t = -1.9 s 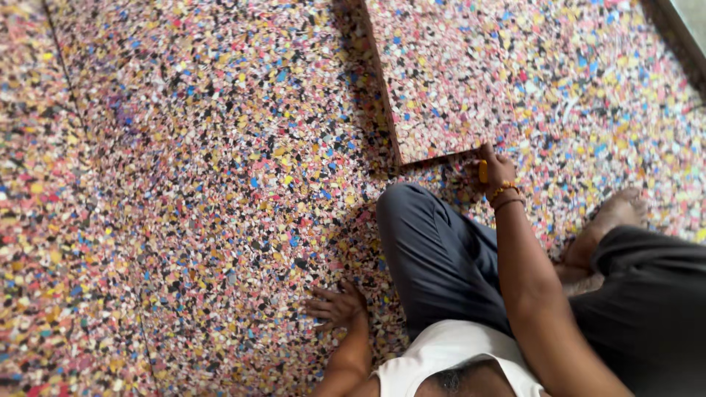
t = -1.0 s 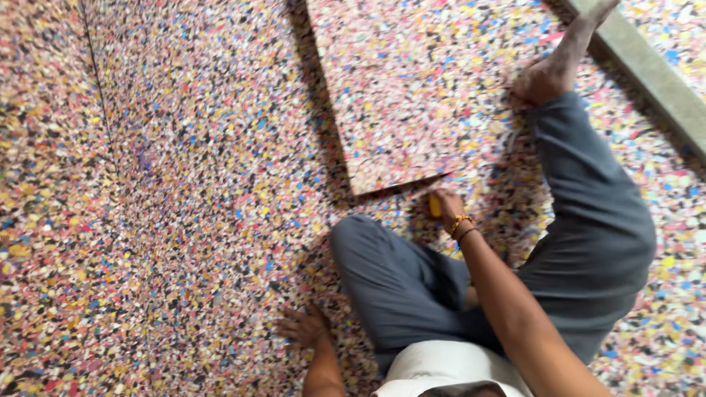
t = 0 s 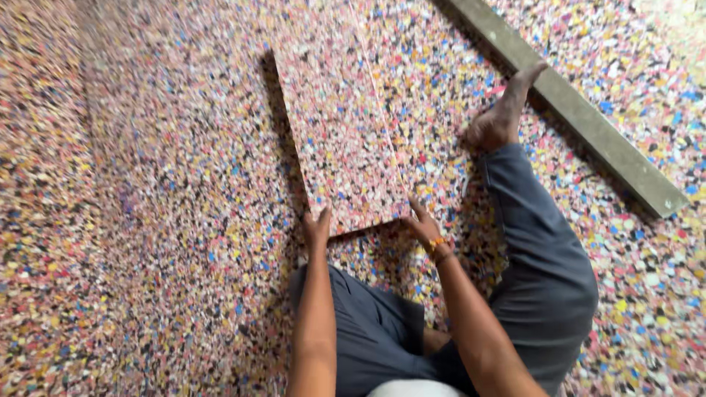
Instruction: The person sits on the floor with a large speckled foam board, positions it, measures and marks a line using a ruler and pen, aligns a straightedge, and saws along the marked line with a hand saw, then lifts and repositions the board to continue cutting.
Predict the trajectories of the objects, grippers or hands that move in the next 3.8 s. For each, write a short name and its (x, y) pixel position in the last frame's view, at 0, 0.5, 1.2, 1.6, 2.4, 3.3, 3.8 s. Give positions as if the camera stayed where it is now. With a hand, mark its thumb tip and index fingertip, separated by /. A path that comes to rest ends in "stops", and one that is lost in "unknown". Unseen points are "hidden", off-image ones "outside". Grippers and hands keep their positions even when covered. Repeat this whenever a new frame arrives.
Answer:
left hand: (332, 195)/(314, 200) (345, 199)/(327, 210) (339, 197)/(321, 205) (339, 198)/(322, 204) (333, 200)/(309, 202) stops
right hand: (393, 208)/(403, 181) (402, 212)/(423, 185) (401, 207)/(420, 184) (400, 211)/(418, 187) stops

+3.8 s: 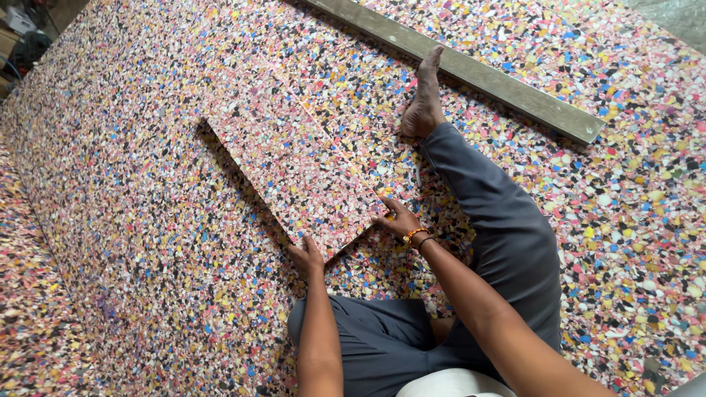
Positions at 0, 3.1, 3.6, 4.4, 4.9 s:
yellow tape measure: (391, 209) (391, 209) (391, 209) (420, 224) (370, 267)
hand saw blade with yellow handle: hidden hidden (416, 142) (440, 168) (358, 218)
left hand: (304, 224)/(281, 236) (275, 192)/(270, 189) (336, 213)/(332, 207) (429, 219)/(419, 201) (360, 250)/(364, 244)
right hand: (363, 215)/(375, 188) (361, 95)/(361, 89) (403, 143)/(409, 137) (429, 190)/(431, 191) (369, 254)/(369, 252)

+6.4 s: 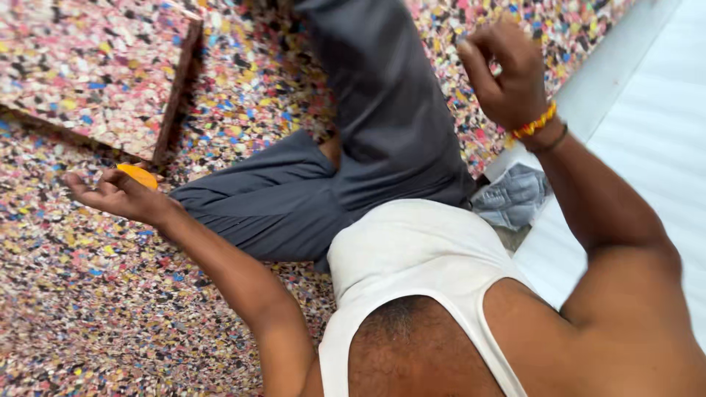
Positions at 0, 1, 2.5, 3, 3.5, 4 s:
yellow tape measure: (137, 176) hidden hidden hidden (301, 179) (304, 174)
blue ballpoint pen: hidden hidden hidden (576, 121) (322, 130) (275, 64)
left hand: (108, 161)/(68, 169) (426, 146)/(419, 149) (448, 143)/(440, 143) (453, 146)/(450, 124) (313, 157)/(307, 150) (286, 151)/(302, 156)
right hand: (468, 51)/(472, 55) (448, 165)/(446, 161) (460, 161)/(465, 158) (591, 136)/(591, 128) (324, 123)/(324, 116) (269, 40)/(271, 58)

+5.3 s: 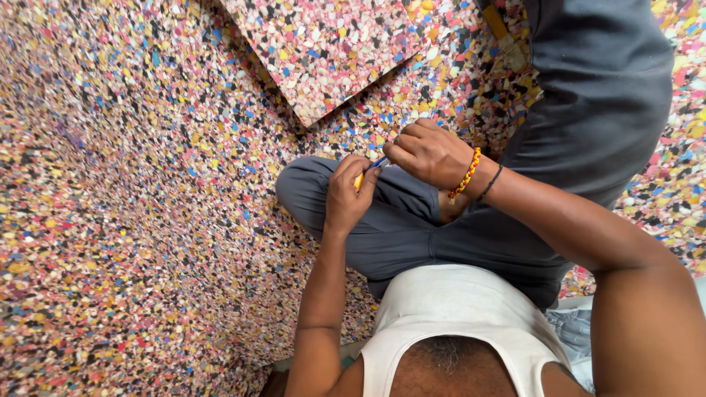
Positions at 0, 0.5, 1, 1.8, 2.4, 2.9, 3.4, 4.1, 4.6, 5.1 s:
yellow tape measure: (359, 181) (374, 149) (291, 123) (296, 134) (294, 134) (291, 129) stops
blue ballpoint pen: (386, 159) (391, 119) (430, 17) (472, 47) (448, 71) stops
left hand: (375, 168)/(369, 170) (388, 150)/(353, 95) (306, 114)/(297, 118) (311, 123)/(299, 125) (309, 121)/(298, 124) (305, 116)/(295, 119) stops
right hand: (399, 160)/(394, 151) (375, 137)/(381, 141) (412, 32)/(425, 40) (445, 37)/(452, 39) (427, 63)/(423, 56) (430, 62)/(425, 56) (426, 61)/(424, 56) stops

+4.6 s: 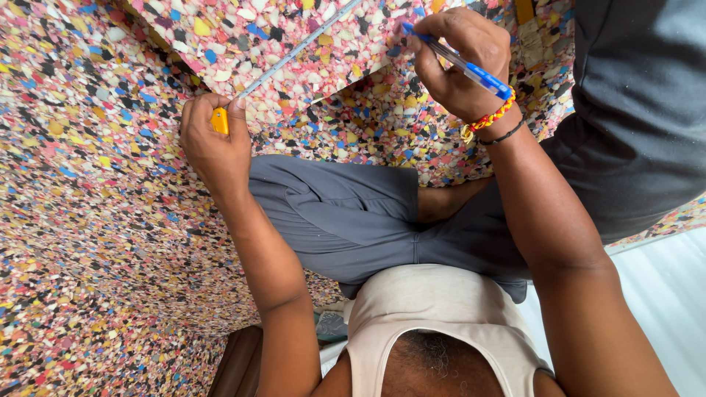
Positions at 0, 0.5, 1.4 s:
yellow tape measure: (219, 121) (219, 121) (206, 99)
blue ballpoint pen: (456, 61) (459, 63) (433, 3)
left hand: (238, 99)/(223, 105) (238, 100)/(223, 104) (220, 81)/(210, 82)
right hand: (423, 41)/(422, 36) (421, 42)/(422, 38) outside

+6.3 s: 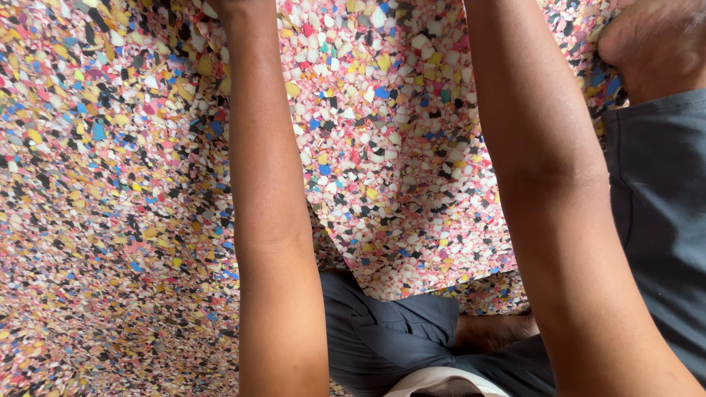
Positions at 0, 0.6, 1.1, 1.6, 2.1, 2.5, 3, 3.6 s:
yellow tape measure: hidden hidden (246, 91) (268, 205) (284, 286) stops
blue ballpoint pen: hidden hidden outside (555, 190) (415, 259) (498, 301) (488, 265) outside

